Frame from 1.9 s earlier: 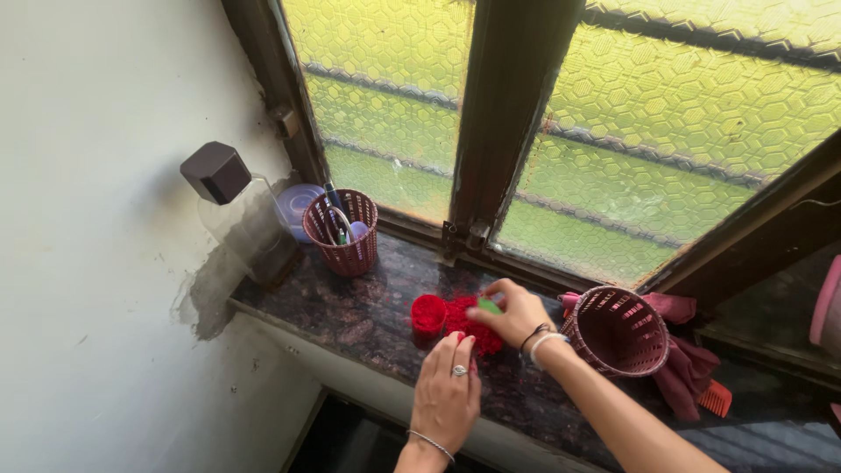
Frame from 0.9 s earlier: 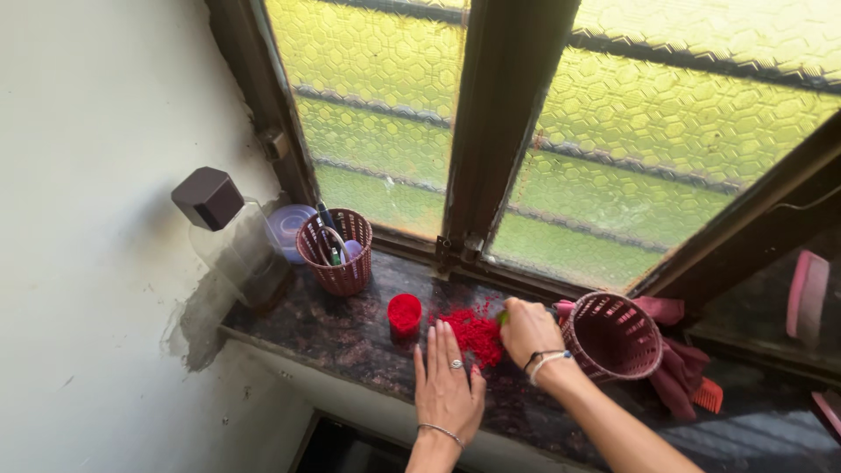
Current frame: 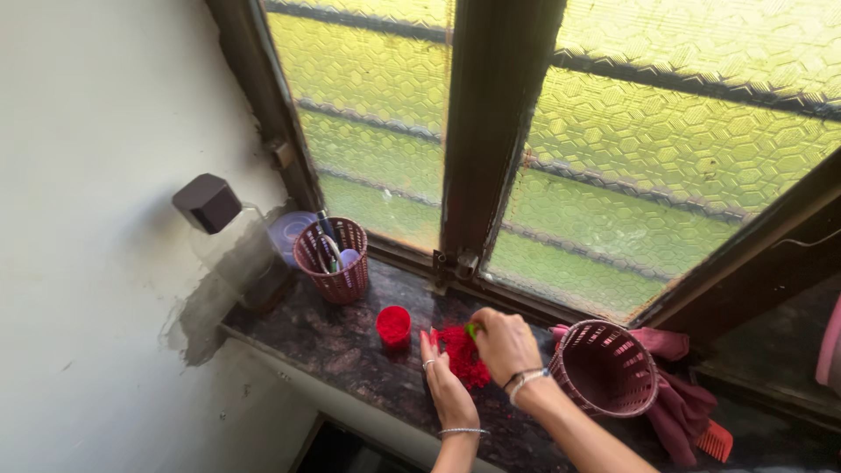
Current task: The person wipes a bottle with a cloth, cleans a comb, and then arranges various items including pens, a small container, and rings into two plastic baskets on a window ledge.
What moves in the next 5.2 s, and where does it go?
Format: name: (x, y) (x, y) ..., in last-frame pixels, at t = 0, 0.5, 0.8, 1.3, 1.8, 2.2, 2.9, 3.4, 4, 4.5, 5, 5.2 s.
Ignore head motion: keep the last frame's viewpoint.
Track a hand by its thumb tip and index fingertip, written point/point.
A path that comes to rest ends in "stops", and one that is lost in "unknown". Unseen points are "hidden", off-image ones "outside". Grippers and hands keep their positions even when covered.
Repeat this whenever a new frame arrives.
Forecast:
small green lid: (473, 330) (481, 338) (474, 324) (396, 300) (437, 288) (507, 316) (474, 335) (444, 316) (394, 307) (406, 301) (464, 355) (488, 378)
pile of red powder: (461, 355) (479, 343) (447, 339) (447, 339) (447, 339) (447, 339) (470, 352) (458, 363) (458, 363) (458, 363) (458, 363) (468, 365)
left hand: (436, 355)/(423, 332) (459, 327)/(450, 307) (424, 291)/(440, 272) (359, 291)/(385, 276) (376, 296)/(395, 277) (445, 322)/(441, 305) (453, 327)/(449, 309) (384, 283)/(403, 262) (364, 292)/(389, 273) (371, 294)/(390, 276) (440, 333)/(447, 314) (455, 346)/(463, 324)
right hand: (477, 327)/(474, 323) (487, 338)/(490, 326) (480, 323)/(480, 310) (404, 306)/(402, 294) (443, 294)/(448, 287) (511, 313)/(517, 306) (478, 333)/(486, 324) (452, 312)/(458, 304) (407, 315)/(410, 311) (423, 307)/(425, 300) (510, 356)/(519, 354) (486, 362)/(500, 361)

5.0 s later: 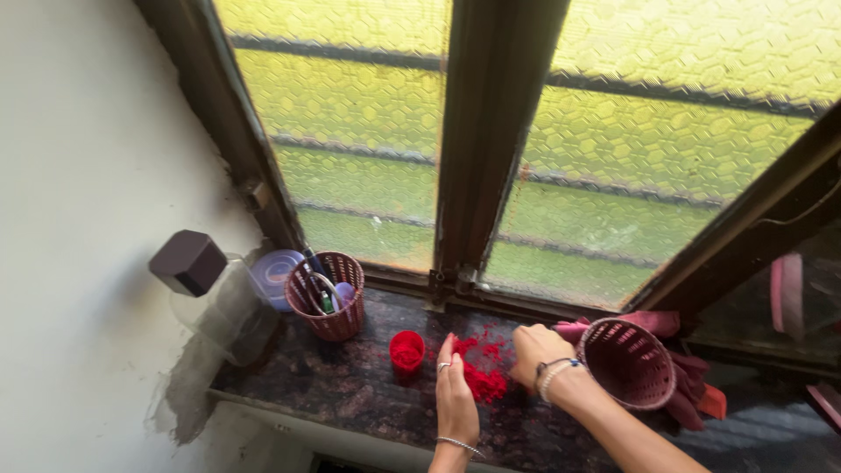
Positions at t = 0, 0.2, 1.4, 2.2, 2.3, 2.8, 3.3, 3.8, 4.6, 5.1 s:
small green lid: (480, 374) (505, 391) (430, 343) (453, 323) (479, 330) (466, 360) (476, 356) (497, 357) (479, 350) (409, 346)
pile of red powder: (484, 377) (492, 386) (483, 392) (483, 392) (483, 392) (485, 392) (482, 385) (490, 375) (489, 395) (489, 395)
left hand: (452, 357)/(452, 334) (469, 366)/(470, 342) (365, 327)/(385, 302) (397, 332)/(413, 308) (417, 336)/(431, 313) (447, 341)/(452, 320) (451, 348)/(454, 329) (467, 360)/(469, 337) (429, 319)/(446, 296) (372, 337)/(391, 312)
right hand: (522, 366)/(530, 362) (500, 376)/(513, 372) (440, 342)/(439, 331) (467, 327)/(466, 317) (489, 332)/(489, 322) (481, 363)/(472, 352) (491, 360)/(485, 351) (504, 366)/(504, 355) (490, 351)/(485, 346) (424, 351)/(417, 338)

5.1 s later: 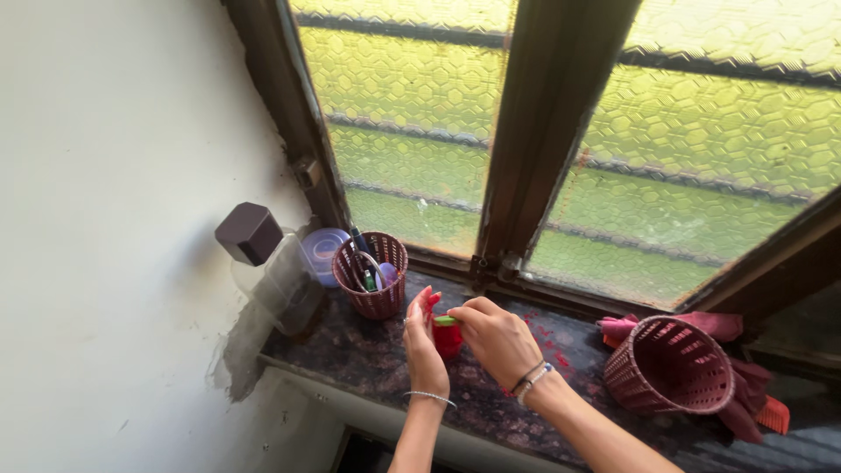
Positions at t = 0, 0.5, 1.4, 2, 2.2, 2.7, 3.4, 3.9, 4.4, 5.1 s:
small green lid: (445, 321) (458, 311) (535, 326) (523, 340) (507, 318) (513, 328) (520, 324) (520, 327) (512, 326) (493, 343)
small red powder container: (448, 339) (448, 339) (448, 339) (448, 339) (448, 339) (448, 339) (456, 325) (478, 330) (457, 322) (445, 321)
left hand: (410, 309)/(428, 287) (420, 303)/(435, 281) (510, 340)/(515, 317) (533, 404)/(485, 312) (529, 401)/(479, 316) (494, 353)/(487, 327) (453, 341)/(456, 307) (475, 350)/(481, 312) (458, 339)/(463, 303) (446, 334)/(450, 299)
right hand: (461, 327)/(453, 314) (475, 316)/(468, 300) (552, 338)/(546, 325) (536, 350)/(531, 338) (521, 324)/(514, 313) (527, 335)/(518, 324) (538, 331)/(530, 321) (535, 333)/(530, 322) (525, 331)/(517, 322) (514, 349)/(495, 342)

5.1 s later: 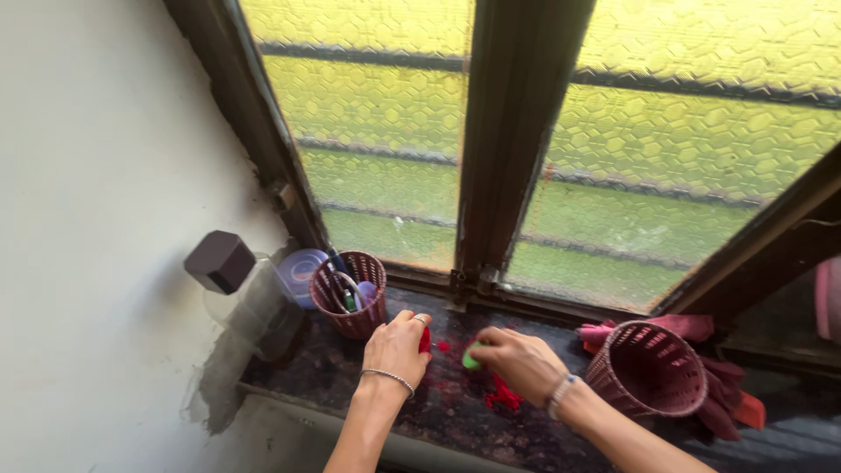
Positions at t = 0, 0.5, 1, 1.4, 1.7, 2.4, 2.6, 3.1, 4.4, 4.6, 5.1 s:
small green lid: (472, 357) (490, 346) (492, 354) (502, 355) (506, 362) (478, 418) (486, 415) (497, 408) (491, 403) (489, 404) (461, 365)
small red powder container: (422, 340) (458, 349) (450, 346) stops
left hand: (424, 353)/(426, 317) (457, 364)/(464, 330) (472, 370)/(482, 324) (492, 363)/(489, 358) (497, 360)/(493, 363) (464, 408)/(457, 409) (474, 401)/(457, 399) (486, 395)/(467, 389) (481, 389)/(461, 381) (480, 389)/(460, 383) (445, 352)/(442, 341)
right hand: (493, 363)/(474, 356) (507, 350)/(500, 343) (509, 358)/(502, 351) (512, 362)/(507, 355) (524, 366)/(518, 347) (511, 390)/(481, 365) (521, 391)/(494, 363) (521, 403)/(496, 384) (507, 412)/(485, 393) (509, 404)/(486, 385) (521, 353)/(498, 334)

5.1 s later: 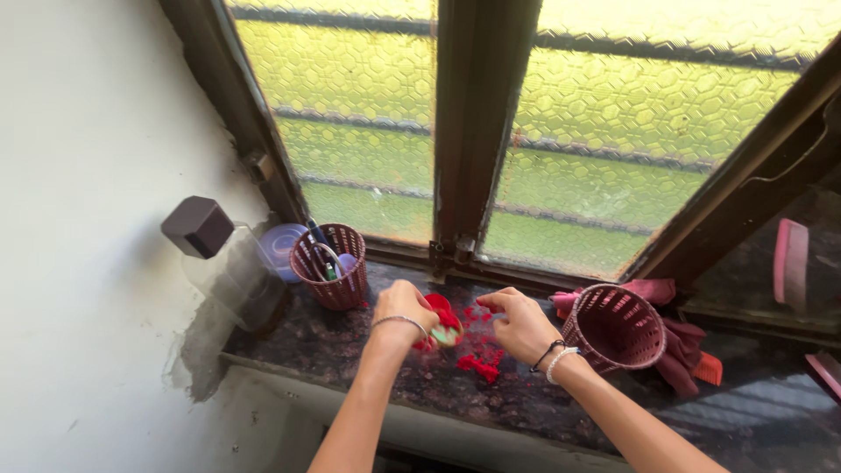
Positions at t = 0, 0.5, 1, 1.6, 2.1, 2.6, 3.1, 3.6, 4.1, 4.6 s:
small green lid: (444, 331) (438, 285) (438, 279) (465, 351) (442, 361) (445, 352) (451, 355) (449, 382) (458, 412) (468, 440)
pile of red powder: (480, 368) (480, 368) (480, 368) (480, 368) (473, 368) (465, 359) (477, 370) (492, 375) (484, 374) (481, 382)
left hand: (429, 318)/(426, 309) (428, 288)/(427, 288) (435, 283)/(429, 277) (460, 355)/(464, 334) (444, 366)/(437, 339) (458, 369)/(432, 338) (469, 373)/(437, 340) (462, 393)/(436, 368) (473, 424)/(442, 396) (483, 451)/(454, 425)
right hand: (502, 319)/(480, 302) (494, 322)/(479, 311) (498, 332)/(485, 319) (511, 370)/(496, 347) (513, 360)/(498, 331) (493, 351)/(475, 323) (492, 353)/(463, 318) (506, 360)/(473, 334) (512, 369)/(495, 341) (502, 382)/(458, 359)

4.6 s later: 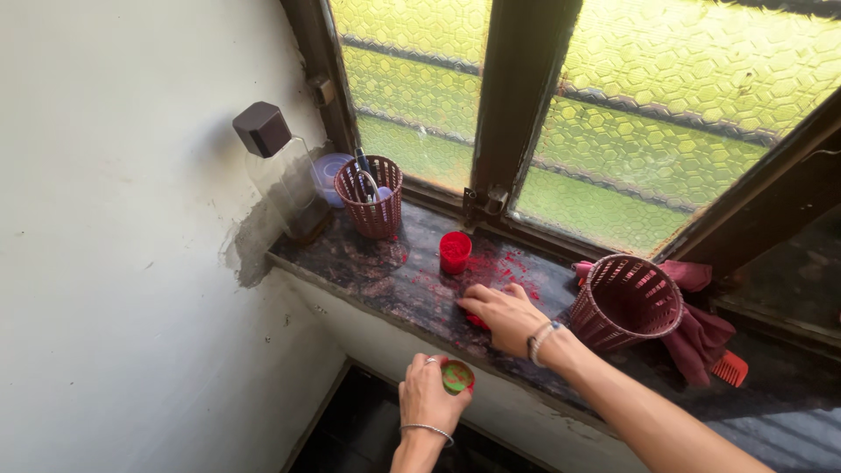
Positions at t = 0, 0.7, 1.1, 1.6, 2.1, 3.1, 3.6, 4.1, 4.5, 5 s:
small green lid: (456, 377) (464, 373) (465, 372) (463, 370) (463, 372) (454, 361) (486, 285) (476, 247) (450, 234) (463, 226)
pile of red powder: (476, 319) (482, 328) (467, 336) (455, 343) (464, 367) (453, 360) (489, 283) (474, 241) hidden hidden
left hand: (468, 390)/(446, 362) (476, 390)/(452, 351) (477, 388)/(453, 352) (474, 390)/(450, 353) (476, 387)/(452, 352) (466, 379)/(440, 340) (503, 303)/(472, 272) (469, 287)/(430, 234) (459, 275)/(431, 227) (467, 261)/(451, 228)
right hand: (499, 331)/(460, 303) (525, 334)/(503, 305) (497, 374)/(474, 334) (496, 369)/(460, 336) (507, 374)/(494, 330) (492, 349)/(486, 332) (512, 262)/(484, 277) (492, 231)/(476, 231) (437, 239)/(440, 219) (446, 240)/(459, 209)

